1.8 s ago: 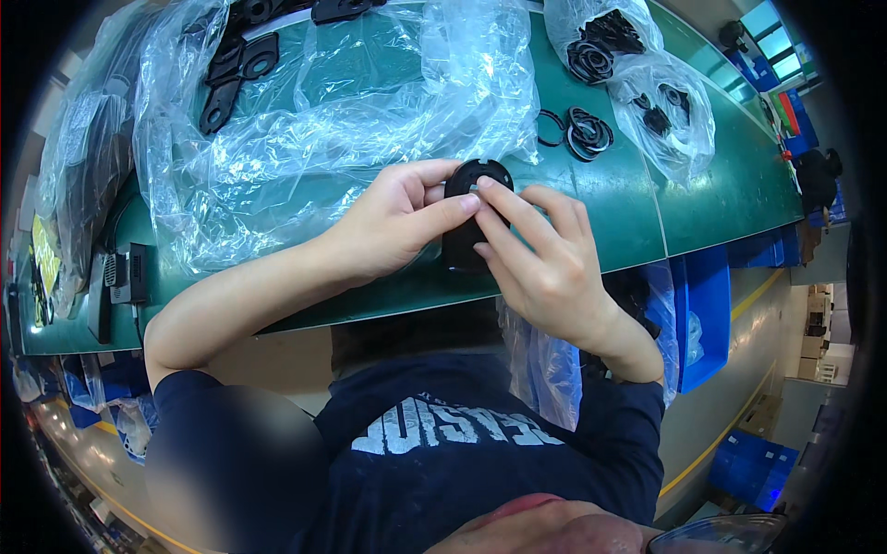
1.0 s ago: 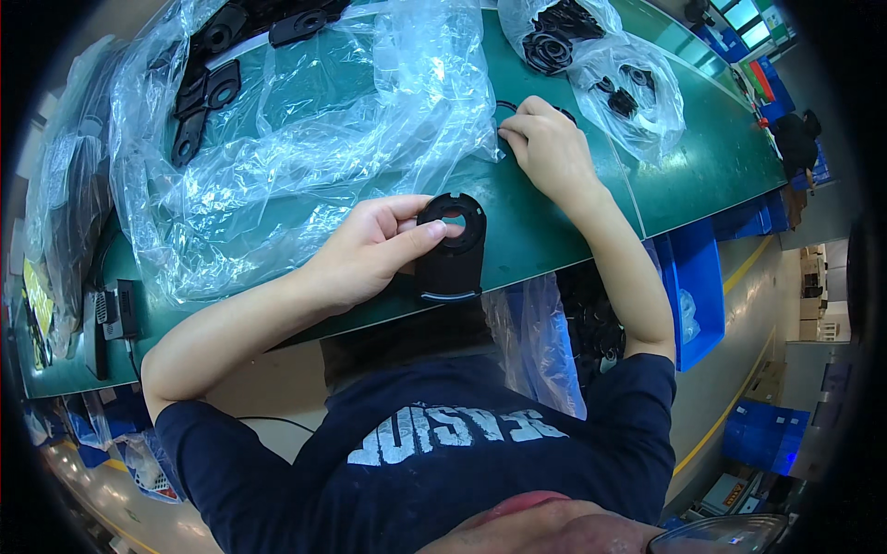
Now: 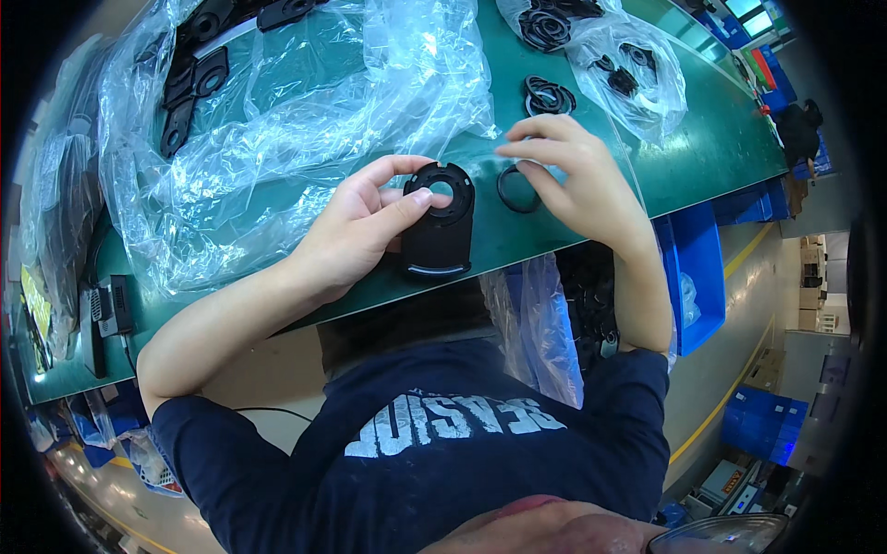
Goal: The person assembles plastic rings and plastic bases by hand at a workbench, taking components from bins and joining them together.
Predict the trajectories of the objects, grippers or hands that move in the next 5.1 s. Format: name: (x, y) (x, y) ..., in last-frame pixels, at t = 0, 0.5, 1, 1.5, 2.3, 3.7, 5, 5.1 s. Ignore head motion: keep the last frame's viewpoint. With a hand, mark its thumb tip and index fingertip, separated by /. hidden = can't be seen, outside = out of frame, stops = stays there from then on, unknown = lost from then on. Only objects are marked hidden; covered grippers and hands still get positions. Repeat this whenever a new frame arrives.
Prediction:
black plastic base plate with round hole: (438, 222) (441, 224) (451, 223) (447, 229) (455, 248) (453, 225) stops
thin black plastic split ring: (520, 190) (512, 189) (470, 196) (450, 203) (462, 225) (465, 210) (459, 207) (456, 208)
left hand: (426, 193)/(435, 172) (426, 189)/(439, 176) (433, 196)/(459, 184) (439, 205)/(460, 197) (443, 222)/(458, 213) (441, 234)/(451, 199) (435, 228)/(455, 192) (436, 235)/(455, 189)
right hand: (525, 169)/(514, 153) (511, 207)/(514, 161) (475, 221)/(486, 156) (461, 230)/(462, 177) (456, 208)/(449, 193) (473, 231)/(481, 209) (495, 207)/(506, 173) (489, 211)/(495, 193)

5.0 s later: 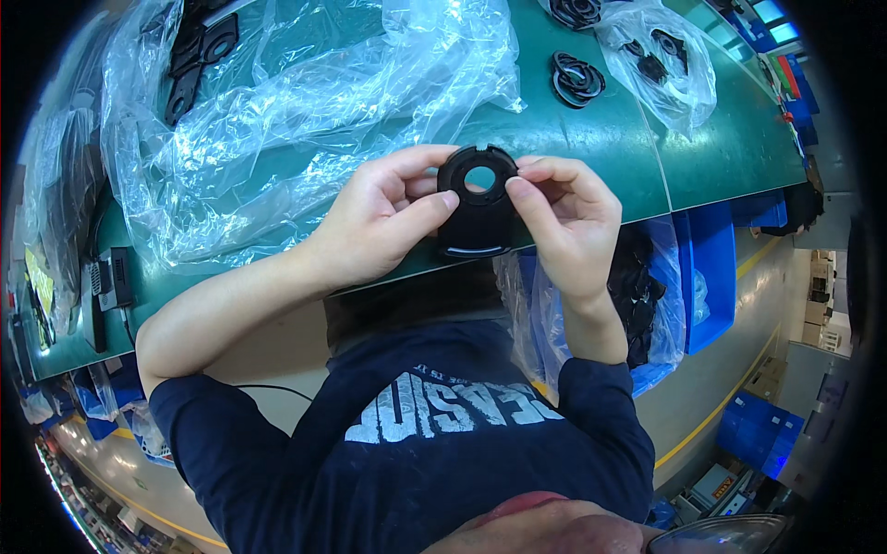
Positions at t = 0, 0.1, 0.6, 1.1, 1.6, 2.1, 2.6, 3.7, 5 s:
black plastic base plate with round hole: (475, 204) (475, 206) (471, 235) (464, 250) (480, 225) (471, 224) (475, 219) (484, 242) (488, 219)
thin black plastic split ring: (480, 180) (476, 180) (471, 204) (463, 215) (477, 194) (474, 203) (477, 196) (478, 205) (482, 189)
left hand: (452, 202)/(475, 164) (453, 209)/(475, 160) (463, 207)/(482, 189) (458, 213)/(471, 200) (466, 207)/(480, 171) (461, 218)/(478, 176) (460, 216)/(477, 171) (459, 204)/(475, 185) (473, 215)/(487, 191)
right hand: (518, 182)/(531, 147) (512, 186)/(519, 168) (493, 214)/(503, 200) (482, 221)/(481, 208) (504, 196)/(500, 178) (493, 198)/(505, 178) (495, 204)/(512, 181) (495, 209)/(497, 194) (503, 177)/(507, 139)

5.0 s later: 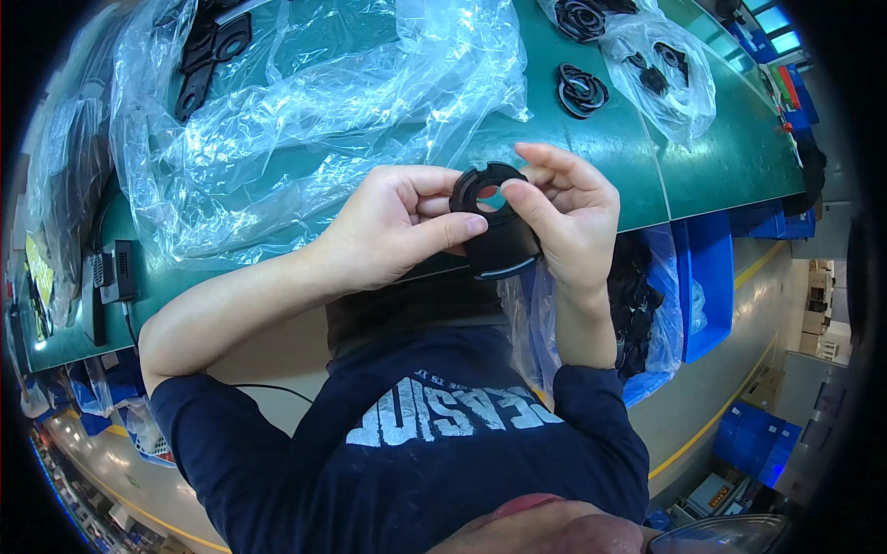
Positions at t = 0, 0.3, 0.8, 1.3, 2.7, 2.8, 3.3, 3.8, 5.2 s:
black plastic base plate with round hole: (495, 224) (494, 218) (491, 212) (493, 238) (491, 244) (495, 248) (584, 300) hidden hidden
thin black plastic split ring: (489, 195) (489, 189) (486, 186) (490, 211) (486, 217) (491, 224) hidden hidden hidden
left hand: (481, 219)/(494, 197) (478, 212)/(491, 186) (475, 209)/(489, 186) (473, 193)/(492, 210) (467, 198)/(487, 193) (474, 208)/(495, 200) (452, 221)/(480, 204) (456, 234)/(480, 214) outside
right hand: (510, 184)/(515, 148) (498, 200)/(504, 150) (500, 209)/(496, 167) (510, 201)/(499, 180) (515, 221)/(507, 188) (522, 227)/(513, 194) (597, 294)/(595, 284) (591, 312)/(604, 308) (626, 270)/(624, 253)

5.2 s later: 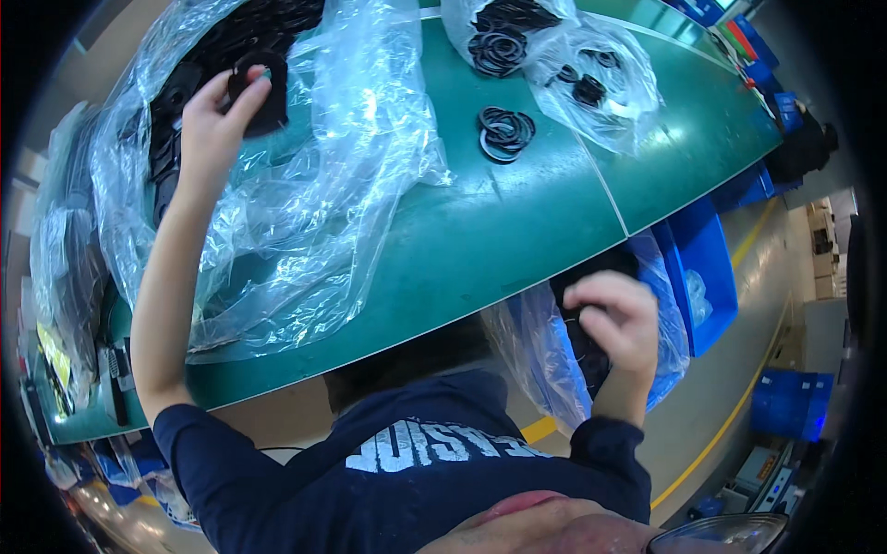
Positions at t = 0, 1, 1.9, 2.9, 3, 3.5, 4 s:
black plastic base plate with round hole: (261, 94) (393, 247) (400, 272) (396, 281) (395, 282) (396, 283) (397, 273)
flat black notched plastic disc: hidden (562, 101) (401, 243) (397, 257) (396, 258) (398, 258) (395, 246)
thin black plastic split ring: hidden hidden hidden (504, 107) (505, 107) (529, 105) (474, 219)
left hand: (263, 83)/(263, 77) (365, 228)/(386, 215) (385, 253)/(405, 234) unknown
right hand: (584, 307)/(579, 291) (582, 99)/(574, 108) (415, 235)/(413, 219) (519, 101)/(524, 103) (521, 107)/(525, 105) (533, 112)/(533, 104) (512, 220)/(501, 202)

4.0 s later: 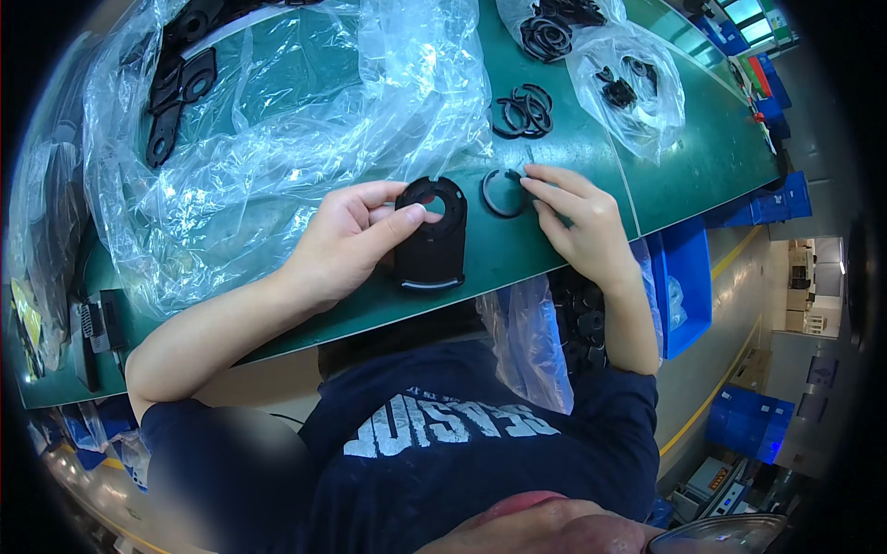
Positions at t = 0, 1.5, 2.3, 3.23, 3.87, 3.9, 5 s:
black plastic base plate with round hole: (431, 235) (435, 243) (435, 253) (433, 240) (441, 247) stops
flat black notched plastic disc: (432, 208) (438, 213) (438, 222) (435, 214) (442, 227) stops
thin black plastic split ring: (506, 193) (443, 213) (442, 221) (445, 217) (463, 240) stops
left hand: (420, 209)/(434, 204) (426, 213)/(446, 209) (431, 228)/(447, 219) (429, 247)/(439, 213) (428, 262)/(439, 227) (428, 263)/(439, 229) (426, 265)/(435, 237)
right hand: (543, 200)/(536, 181) (452, 233)/(451, 174) (445, 212)/(435, 193) (452, 241)/(465, 196) (459, 255)/(465, 239) stops

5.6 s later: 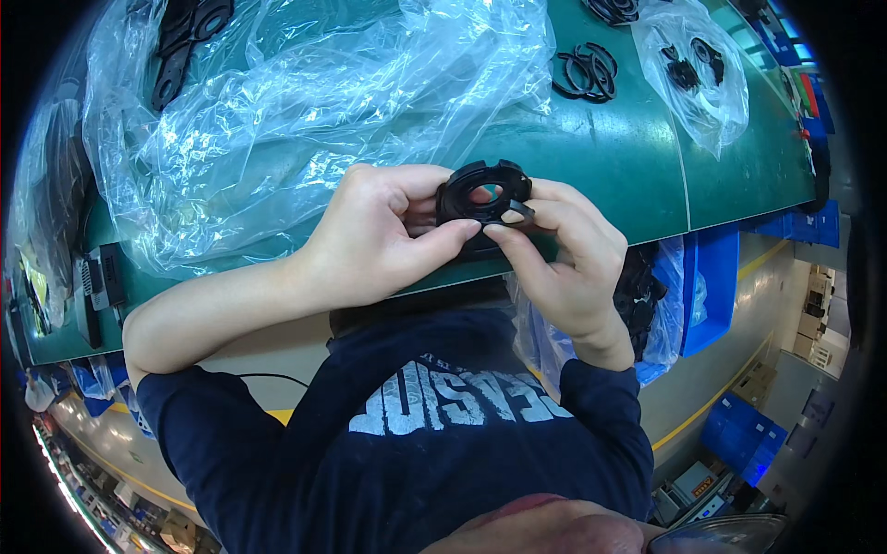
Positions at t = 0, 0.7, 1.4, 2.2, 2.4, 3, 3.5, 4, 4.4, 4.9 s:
black plastic base plate with round hole: (481, 213) (473, 208) (483, 219) (474, 207) (473, 192) (504, 121) (402, 90) (406, 117) (412, 129) (411, 129)
flat black notched plastic disc: (485, 193) (478, 186) (486, 204) (476, 185) (474, 173) (508, 92) (400, 63) (405, 94) (413, 107) (412, 111)
thin black plastic split ring: (507, 212) (500, 201) (510, 225) (482, 191) (476, 178) (518, 93) (421, 61) (427, 95) (435, 111) (434, 118)
left hand: (465, 230)/(477, 201) (459, 222)/(469, 192) (464, 236)/(477, 206) (462, 217)/(469, 193) (465, 212)/(475, 178) (482, 148)/(482, 117) (400, 110)/(402, 77) (403, 134)/(406, 104) (405, 146)/(409, 112) (399, 150)/(411, 111)
right hand: (498, 225)/(516, 207) (491, 222)/(501, 205) (498, 231)/(519, 216) (486, 216)/(499, 161) (489, 202)/(507, 139) (544, 120)/(556, 85) (436, 91)/(430, 79) (438, 117)/(436, 102) (444, 126)/(445, 111) (439, 136)/(446, 116)

